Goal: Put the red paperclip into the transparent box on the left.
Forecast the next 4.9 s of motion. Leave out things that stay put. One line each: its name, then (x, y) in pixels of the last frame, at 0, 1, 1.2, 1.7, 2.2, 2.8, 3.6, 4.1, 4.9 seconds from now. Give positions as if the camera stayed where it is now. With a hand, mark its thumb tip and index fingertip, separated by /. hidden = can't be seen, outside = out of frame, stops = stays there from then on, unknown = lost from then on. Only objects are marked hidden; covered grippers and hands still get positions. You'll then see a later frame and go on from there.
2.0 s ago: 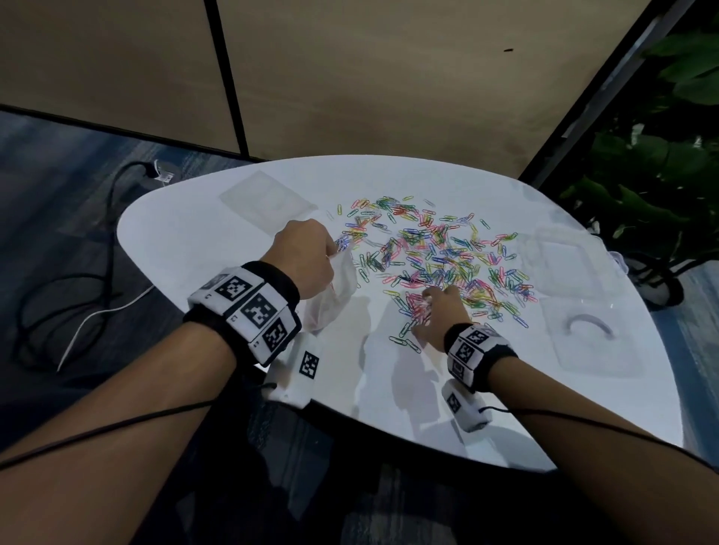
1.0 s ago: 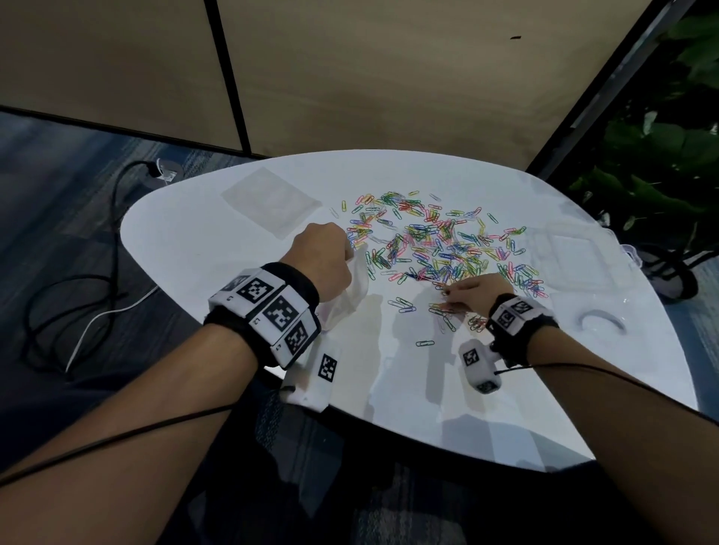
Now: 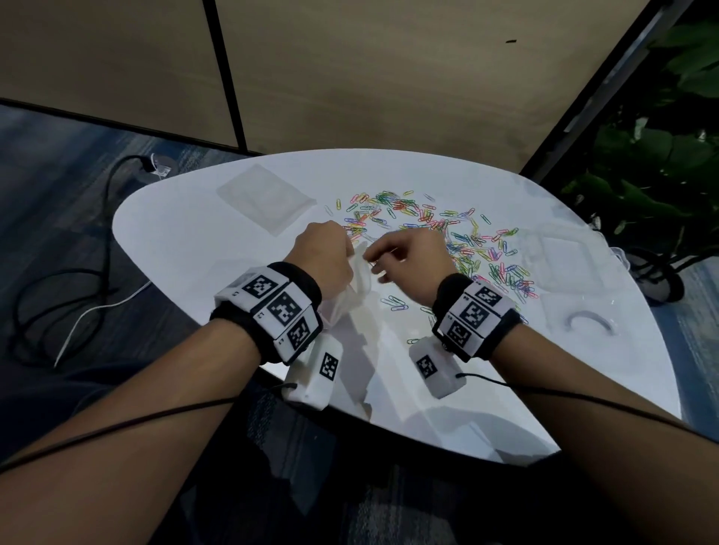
small clear plastic bag: (348, 292) (357, 287) (361, 287) (356, 301) (360, 307) (368, 295) (355, 288) (361, 288) (362, 290)
pinch of colored paperclips: hidden (468, 294) (459, 268) (373, 274) (371, 274) hidden hidden hidden hidden
pinch of colored paperclips: hidden hidden hidden hidden hidden hidden (440, 277) (440, 254) hidden
left hand: (333, 262)/(351, 269) (337, 265)/(360, 271) (338, 267)/(354, 278) (355, 274)/(370, 268) (358, 270)/(374, 266) (354, 267)/(369, 263) (335, 266)/(350, 265) (337, 267)/(357, 262) (339, 268)/(358, 271)
right hand: (390, 258)/(368, 259) (470, 294)/(463, 297) (460, 267)/(460, 269) (377, 269)/(375, 267) (374, 283)/(359, 279) (394, 278)/(380, 274) (447, 282)/(439, 275) (446, 259)/(444, 253) (399, 256)/(380, 257)

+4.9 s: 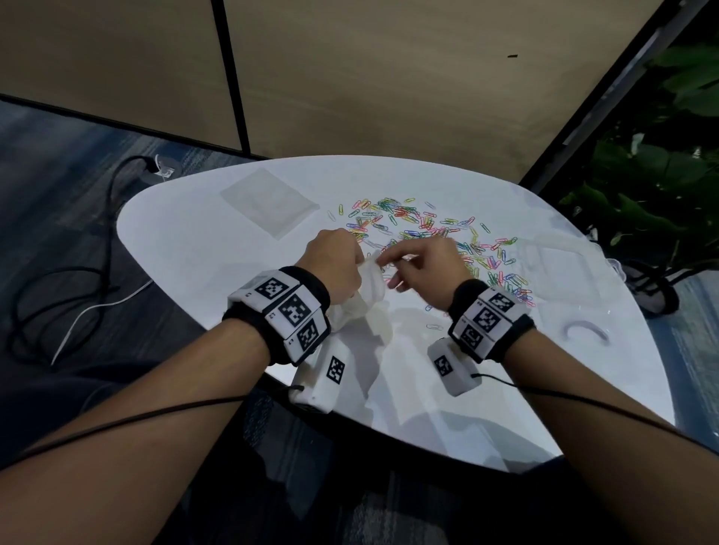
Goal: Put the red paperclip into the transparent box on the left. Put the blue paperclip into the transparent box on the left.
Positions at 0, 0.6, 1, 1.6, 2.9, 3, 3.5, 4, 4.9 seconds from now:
small clear plastic bag: (364, 294) (354, 291) (357, 292) (361, 293) (361, 291) (361, 290) (364, 293) (355, 312) (361, 295)
pinch of colored paperclips: hidden (422, 282) (421, 289) (375, 261) hidden hidden hidden hidden hidden
pinch of colored paperclips: hidden hidden hidden hidden hidden (455, 301) (434, 267) (368, 276) hidden
right hand: (401, 262)/(382, 262) (422, 297)/(422, 268) (427, 290)/(424, 291) (381, 260)/(375, 258) (465, 314)/(455, 291) (464, 306)/(460, 304) (439, 264)/(436, 264) (371, 287)/(364, 288) (451, 307)/(448, 277)

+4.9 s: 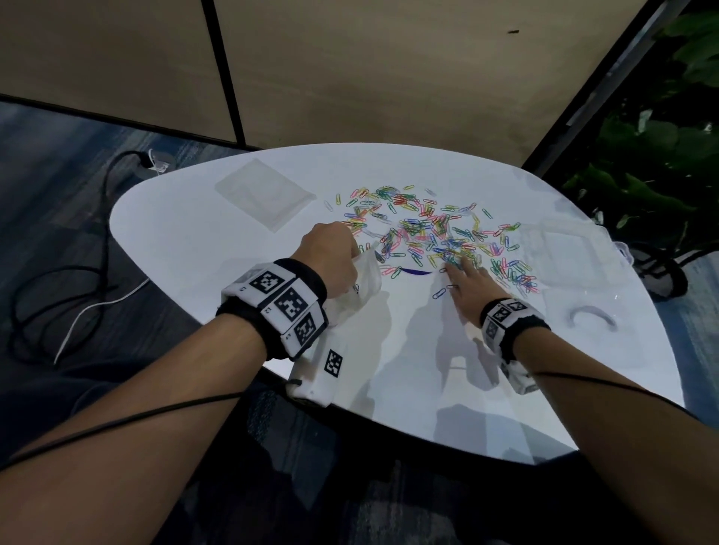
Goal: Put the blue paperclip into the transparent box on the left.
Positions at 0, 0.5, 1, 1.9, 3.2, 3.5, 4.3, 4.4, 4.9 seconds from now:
small clear plastic bag: (359, 287) (365, 286) (372, 296) (367, 282) (364, 300) (362, 301) (245, 271) (245, 272) (262, 273)
pinch of colored paperclips: hidden (470, 294) (383, 270) hidden hidden hidden hidden hidden hidden
pinch of colored paperclips: hidden hidden hidden (445, 293) (374, 261) hidden hidden hidden hidden
left hand: (341, 276)/(360, 269) (342, 275)/(359, 275) (356, 269)/(373, 276) (346, 267)/(364, 269) (359, 266)/(374, 263) (354, 263)/(372, 267) (219, 243)/(240, 238) (219, 242)/(240, 238) (235, 247)/(255, 240)
right hand: (453, 297)/(449, 265) (473, 290)/(468, 294) (385, 262)/(383, 259) (456, 324)/(437, 289) (383, 265)/(377, 257) (380, 275)/(365, 271) (339, 271)/(361, 240) (338, 261)/(349, 225) (352, 248)/(347, 248)

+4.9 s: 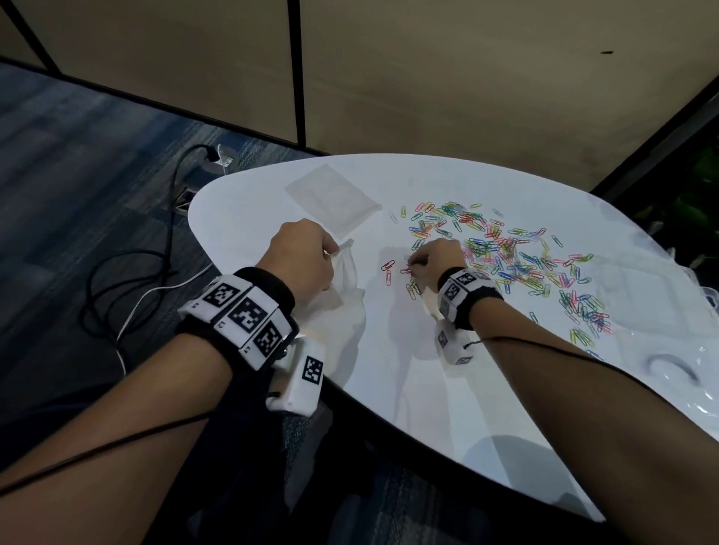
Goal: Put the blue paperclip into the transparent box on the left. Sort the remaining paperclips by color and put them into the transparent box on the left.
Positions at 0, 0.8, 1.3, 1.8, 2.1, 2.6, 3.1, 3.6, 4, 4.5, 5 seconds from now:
small clear plastic bag: (338, 283) (348, 295) (341, 301) (347, 284) (349, 285) (359, 282) (372, 296) (372, 281) (387, 284) (402, 285) (410, 290)
pinch of colored paperclips: (411, 267) (357, 267) hidden hidden hidden hidden hidden hidden hidden hidden hidden
pinch of colored paperclips: hidden hidden hidden hidden hidden (434, 292) (380, 273) hidden hidden hidden hidden
pinch of colored paperclips: hidden hidden hidden hidden hidden hidden hidden hidden (516, 349) (512, 342) (517, 330)
left hand: (317, 255)/(334, 250) (344, 261)/(358, 251) (335, 254)/(351, 248) (328, 251)/(345, 248) (327, 255)/(348, 252) (336, 258)/(357, 255) (360, 265)/(372, 257) (355, 262)/(369, 259) (364, 271)/(388, 271) (381, 272)/(402, 264) (391, 272)/(414, 269)
right hand: (416, 263)/(410, 263) (360, 277)/(351, 265) (365, 270)/(346, 269) (382, 295)/(378, 266) (428, 312)/(407, 275) (439, 282)/(438, 280) (384, 262)/(378, 260) (419, 308)/(419, 283) (513, 351)/(518, 316) (502, 345)/(508, 311) (528, 353)/(518, 337)

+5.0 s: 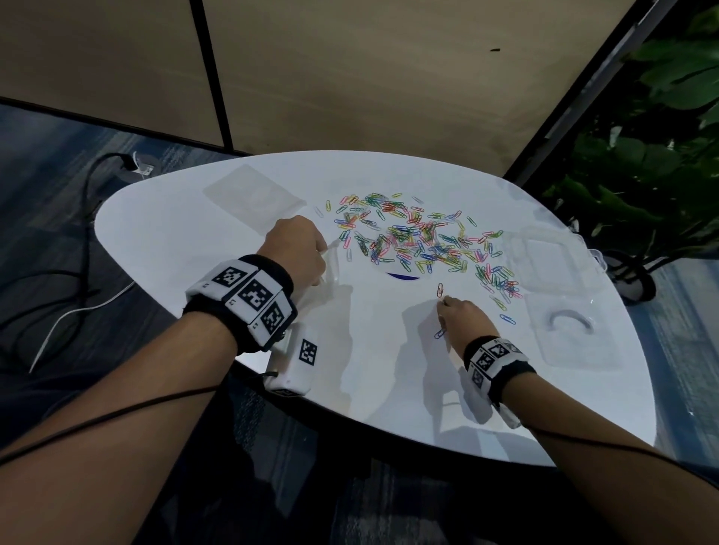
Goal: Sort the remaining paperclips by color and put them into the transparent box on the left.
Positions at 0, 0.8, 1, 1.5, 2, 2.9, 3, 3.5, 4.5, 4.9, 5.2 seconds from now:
small clear plastic bag: (326, 276) (400, 298) (402, 316) (389, 291) (377, 267) (410, 266) (410, 269) (397, 289) (396, 276) stops
pinch of colored paperclips: (442, 306) (435, 260) (413, 283) hidden hidden hidden hidden hidden hidden hidden hidden
pinch of colored paperclips: hidden hidden hidden hidden (439, 251) (449, 231) (431, 241) hidden hidden hidden hidden
pinch of colored paperclips: hidden hidden hidden hidden hidden hidden hidden hidden (486, 269) (477, 275) (465, 247)
left hand: (306, 262)/(327, 256) (391, 271)/(404, 267) (402, 274)/(413, 275) (373, 259)/(382, 253) (362, 232)/(376, 233) (392, 246)/(405, 255) (394, 248)/(406, 261) (403, 248)/(416, 258) (385, 244)/(404, 249) stops
right hand: (452, 324)/(443, 312) (432, 262)/(434, 256) (417, 272)/(413, 274) (439, 357)/(474, 339) (428, 259)/(447, 245) (453, 229)/(448, 231) (437, 239)/(432, 240) (418, 267)/(405, 267) (485, 275)/(491, 266) (488, 281)/(478, 285) (470, 246)/(467, 246)

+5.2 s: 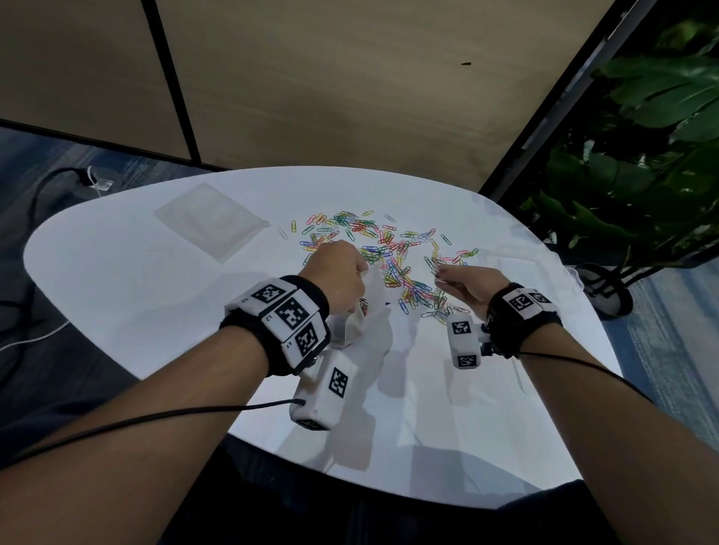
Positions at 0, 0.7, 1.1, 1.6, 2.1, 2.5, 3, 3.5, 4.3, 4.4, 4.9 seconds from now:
small clear plastic bag: (359, 310) (356, 324) (349, 307) (346, 305) (350, 306) (349, 314) (347, 323) (341, 305) (345, 304) (344, 304) (348, 318)
pinch of colored paperclips: hidden hidden (432, 296) (412, 290) (419, 272) (358, 277) hidden hidden hidden hidden hidden
pinch of colored paperclips: hidden hidden hidden hidden hidden hidden hidden (417, 306) (406, 285) (395, 269) hidden
left hand: (349, 278)/(367, 282) (351, 279)/(368, 285) (332, 272)/(350, 277) (328, 275)/(345, 280) (328, 275)/(346, 285) (338, 273)/(354, 269) (337, 276)/(356, 278) (318, 271)/(337, 275) (323, 275)/(341, 279) (324, 274)/(346, 283) (341, 273)/(354, 289)
right hand: (441, 271)/(438, 270) (371, 295)/(356, 289) (437, 321)/(459, 289) (414, 299)/(408, 280) (418, 275)/(418, 271) (365, 279)/(357, 272) (358, 285)/(351, 290) (410, 328)/(433, 293) (406, 283)/(405, 281) (401, 267)/(399, 265) (359, 285)/(352, 278)

